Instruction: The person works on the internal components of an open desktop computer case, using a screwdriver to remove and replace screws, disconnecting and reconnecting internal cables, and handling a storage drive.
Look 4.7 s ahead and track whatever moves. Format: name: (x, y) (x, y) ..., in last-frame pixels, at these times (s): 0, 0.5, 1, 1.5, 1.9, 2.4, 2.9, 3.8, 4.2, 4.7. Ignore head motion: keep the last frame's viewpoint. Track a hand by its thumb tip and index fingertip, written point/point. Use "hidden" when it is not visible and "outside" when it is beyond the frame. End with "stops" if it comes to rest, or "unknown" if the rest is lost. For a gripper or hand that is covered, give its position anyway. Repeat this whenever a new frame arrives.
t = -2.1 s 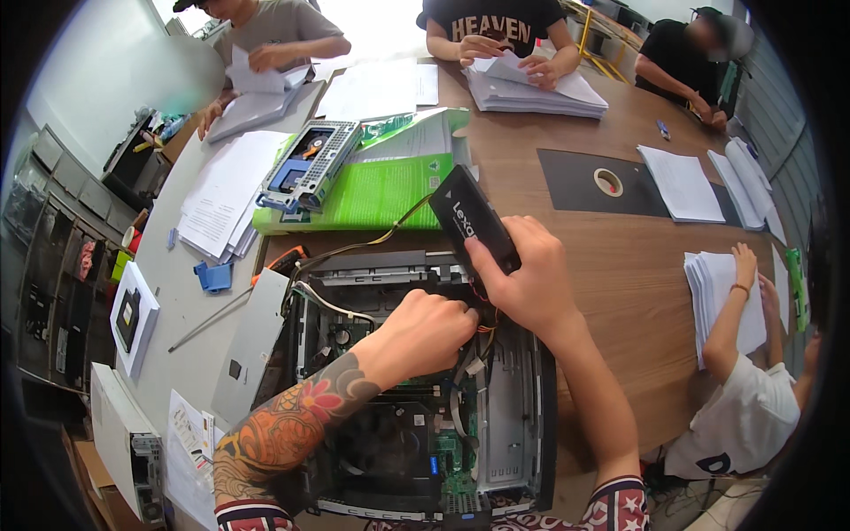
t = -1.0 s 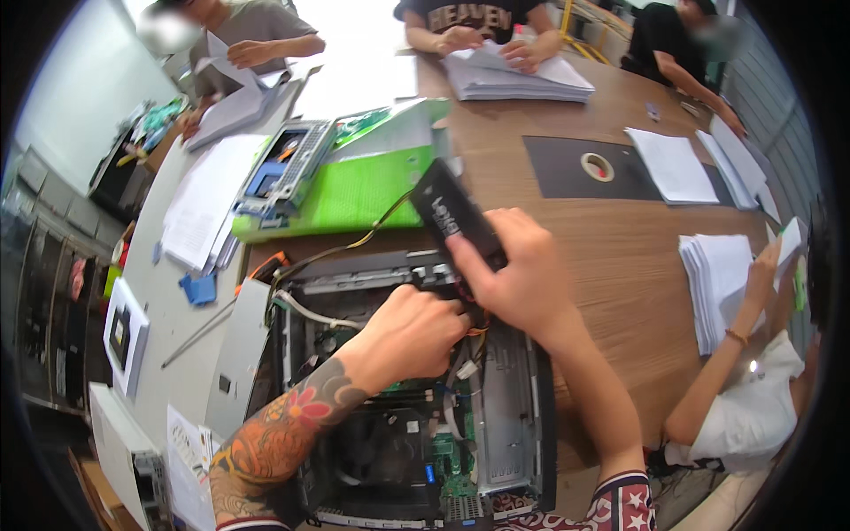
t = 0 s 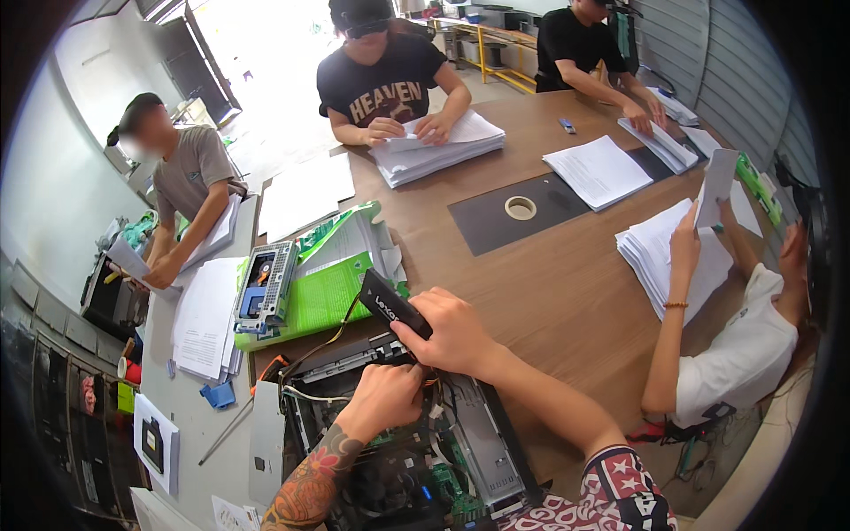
long screwdriver with orange and black handle: (244, 405) (244, 405) (244, 405) (244, 405) (244, 405) (244, 405) (244, 405) (244, 405) (254, 381) (209, 381)
left hand: (416, 390)/(416, 381) (412, 394)/(415, 383) (419, 395)/(423, 385) (418, 394)/(421, 382) (414, 393)/(421, 381) (416, 391)/(422, 381) (413, 394)/(419, 382) (249, 378)/(248, 388) (241, 405)/(242, 400) (192, 390)/(193, 384)

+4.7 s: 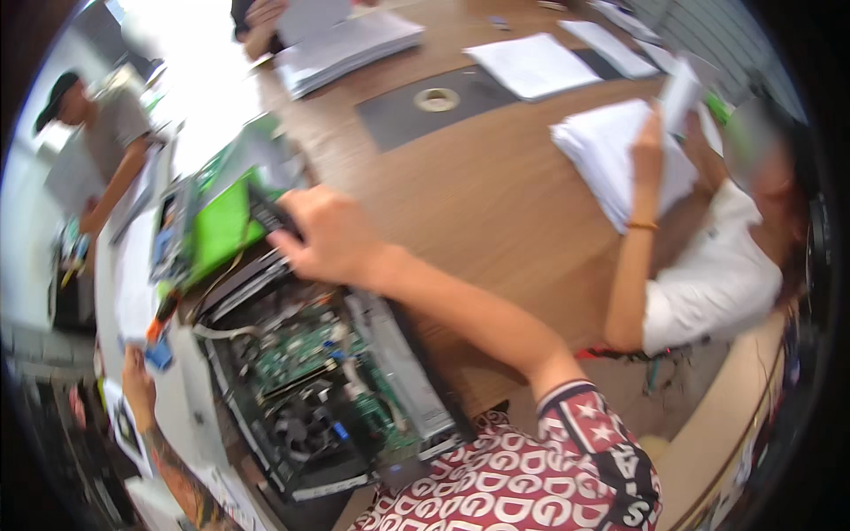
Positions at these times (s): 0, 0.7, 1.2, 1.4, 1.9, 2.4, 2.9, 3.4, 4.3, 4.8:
black Lexar SSD: (274, 216) (284, 185) (252, 201) stops
long screwdriver with orange and black handle: (149, 342) (32, 363) (51, 328) (78, 308) (119, 270) (114, 270) (140, 257) (138, 264) (129, 258) (135, 239)
left hand: (138, 357)/(139, 350) (53, 381)/(48, 351) (65, 318)/(66, 250) (97, 296)/(93, 225) (157, 267)/(154, 242) (152, 282)/(163, 241) (180, 258)/(186, 238) (180, 268)/(187, 248) (180, 267)/(174, 244) (181, 241)/(191, 217)
right hand: (279, 236)/(294, 213) (283, 193)/(306, 169) (276, 335)/(271, 299) (225, 351)/(219, 315) (220, 306)/(223, 305) (230, 311)/(224, 286) (238, 298)/(227, 278) (240, 305)/(244, 289) (232, 300)/(235, 298) (232, 280)/(237, 287)

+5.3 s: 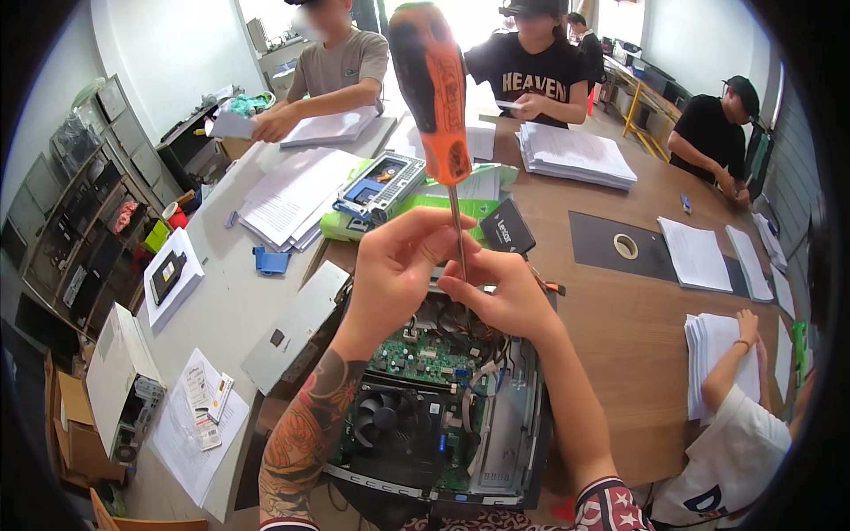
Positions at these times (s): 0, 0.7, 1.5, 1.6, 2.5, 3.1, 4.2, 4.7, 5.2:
long screwdriver with orange and black handle: (453, 199) (468, 184) (482, 213) (504, 233) (485, 194) (471, 179) (477, 177) (485, 175) (473, 176)
left hand: (453, 232)/(465, 221) (404, 264)/(400, 259) (481, 92)/(477, 61) (516, 120)/(506, 67) (490, 95)/(474, 62) (470, 103)/(468, 70) (481, 213)/(488, 208) (498, 216)/(501, 207) (492, 212)/(492, 204)
right hand: (442, 284)/(452, 285) (452, 269)/(455, 274) (441, 275)/(436, 293) (446, 275)/(440, 295) (466, 260)/(470, 225) (464, 256)/(450, 250) (463, 264)/(459, 255) (468, 254)/(468, 247) (459, 259)/(465, 254)

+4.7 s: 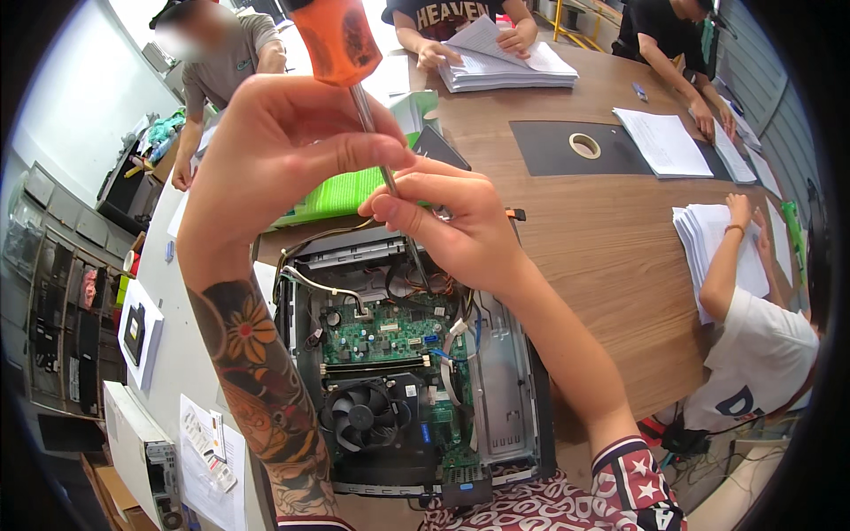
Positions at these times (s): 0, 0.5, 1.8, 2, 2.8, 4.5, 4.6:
long screwdriver with orange and black handle: (363, 108) (347, 114) (384, 110) (352, 101) (406, 135) (385, 151) (386, 153)
left hand: (388, 154)/(392, 141) (379, 152)/(379, 141) (397, 158)/(411, 145) (356, 154)/(354, 146) (414, 172)/(416, 158) (361, 183)/(399, 160) (363, 185)/(400, 162)
right hand: (375, 213)/(377, 203) (367, 222)/(376, 212) (393, 203)/(381, 195) (377, 215)/(366, 206) (441, 222)/(442, 204) (396, 251)/(373, 244) (396, 252)/(375, 243)

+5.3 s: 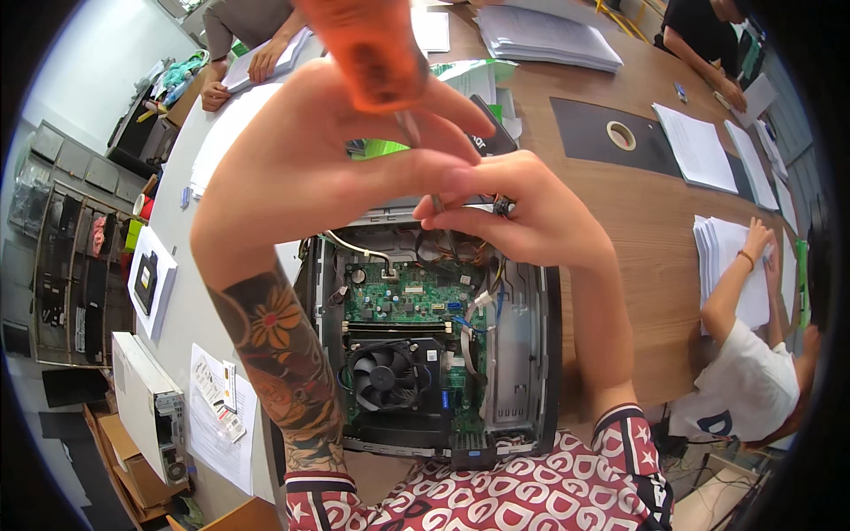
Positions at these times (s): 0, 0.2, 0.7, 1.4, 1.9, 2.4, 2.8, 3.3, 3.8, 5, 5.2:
long screwdriver with orange and black handle: (409, 129) (403, 139) (475, 108) (460, 135) (457, 131) (446, 135) (451, 142) (451, 128) (453, 120) (474, 125) (466, 128)
left hand: (451, 181)/(461, 123) (412, 177)/(433, 128) (461, 157)/(471, 103) (465, 178)/(484, 144) (464, 168)/(478, 123) (464, 172)/(478, 139) (458, 177)/(471, 140) (468, 167)/(465, 118) (455, 157)/(477, 131) (445, 173)/(425, 145) (432, 160)/(428, 138)
right hand: (440, 226)/(435, 210) (428, 230)/(440, 205) (448, 216)/(444, 201) (455, 217)/(451, 203) (445, 222)/(438, 206) (447, 221)/(442, 202) (441, 226)/(443, 210) (446, 220)/(440, 207) (453, 217)/(443, 200) (447, 207)/(430, 196) (444, 207)/(428, 197)

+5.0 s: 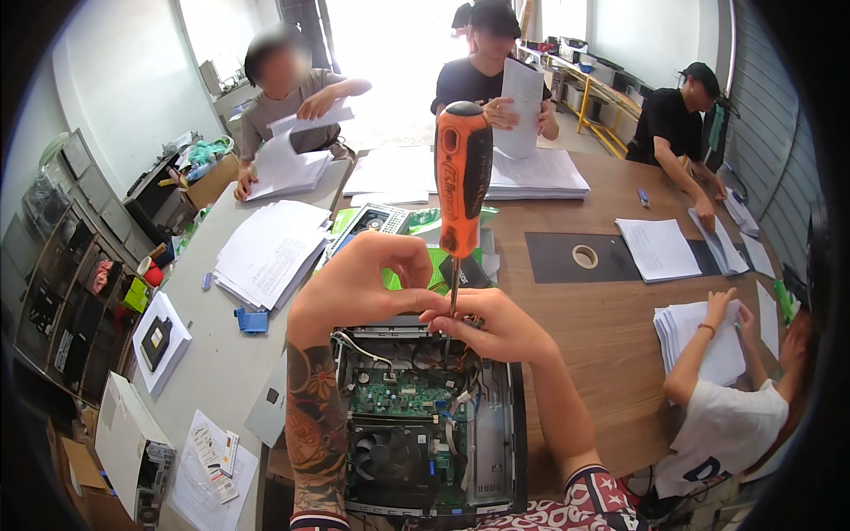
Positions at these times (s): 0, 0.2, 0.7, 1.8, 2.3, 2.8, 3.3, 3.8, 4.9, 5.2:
long screwdriver with orange and black handle: (456, 271) (451, 271) (442, 276) (438, 275) (438, 291) (437, 273) (447, 275) (438, 266) (450, 272) (444, 276)
left hand: (436, 303)/(425, 285) (429, 295)/(427, 281) (437, 285)/(440, 267) (425, 281)/(433, 266) (355, 250)/(347, 257) (361, 251)/(366, 253) (412, 289)/(422, 271) (361, 248)/(355, 247) (435, 347)/(445, 330) (445, 351)/(456, 340)
right hand: (436, 325)/(425, 318) (434, 325)/(424, 318) (431, 333)/(430, 324) (442, 327)/(437, 321) (424, 338)/(448, 330) (438, 328)/(438, 325) (439, 333)/(442, 322) (439, 322)/(430, 318) (443, 323)/(455, 318) (444, 329)/(443, 320)

